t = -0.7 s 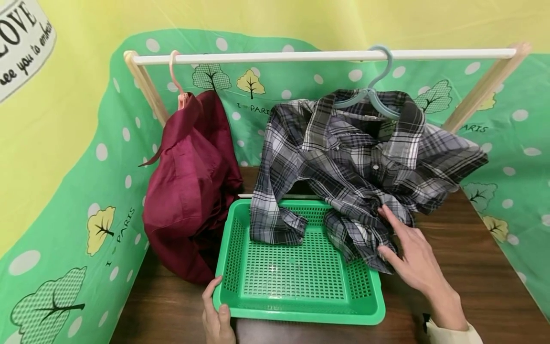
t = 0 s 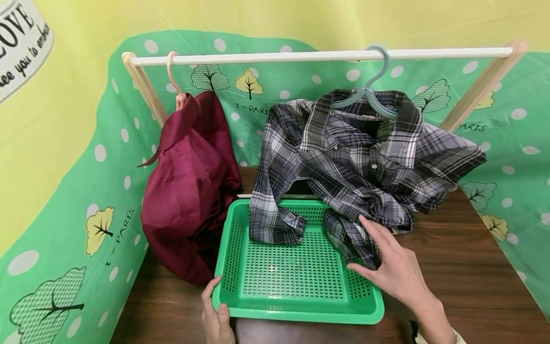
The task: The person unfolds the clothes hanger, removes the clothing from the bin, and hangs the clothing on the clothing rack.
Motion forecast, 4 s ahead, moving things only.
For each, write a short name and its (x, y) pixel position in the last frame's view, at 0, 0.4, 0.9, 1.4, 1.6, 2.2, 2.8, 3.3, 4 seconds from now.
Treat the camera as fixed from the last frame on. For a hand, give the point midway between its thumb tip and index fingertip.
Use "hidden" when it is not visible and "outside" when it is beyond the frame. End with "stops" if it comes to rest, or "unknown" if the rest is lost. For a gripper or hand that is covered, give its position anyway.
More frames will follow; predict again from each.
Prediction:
right hand: (362, 243) (369, 234) (387, 225) (405, 223) (409, 222) (382, 215) (385, 217) (359, 223) (316, 228)

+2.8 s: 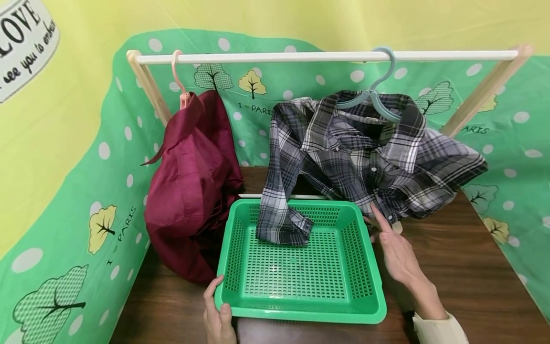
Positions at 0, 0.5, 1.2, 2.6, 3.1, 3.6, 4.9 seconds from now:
right hand: (388, 217) (362, 223) (320, 228) (312, 242) (318, 228) (335, 216) (338, 208)

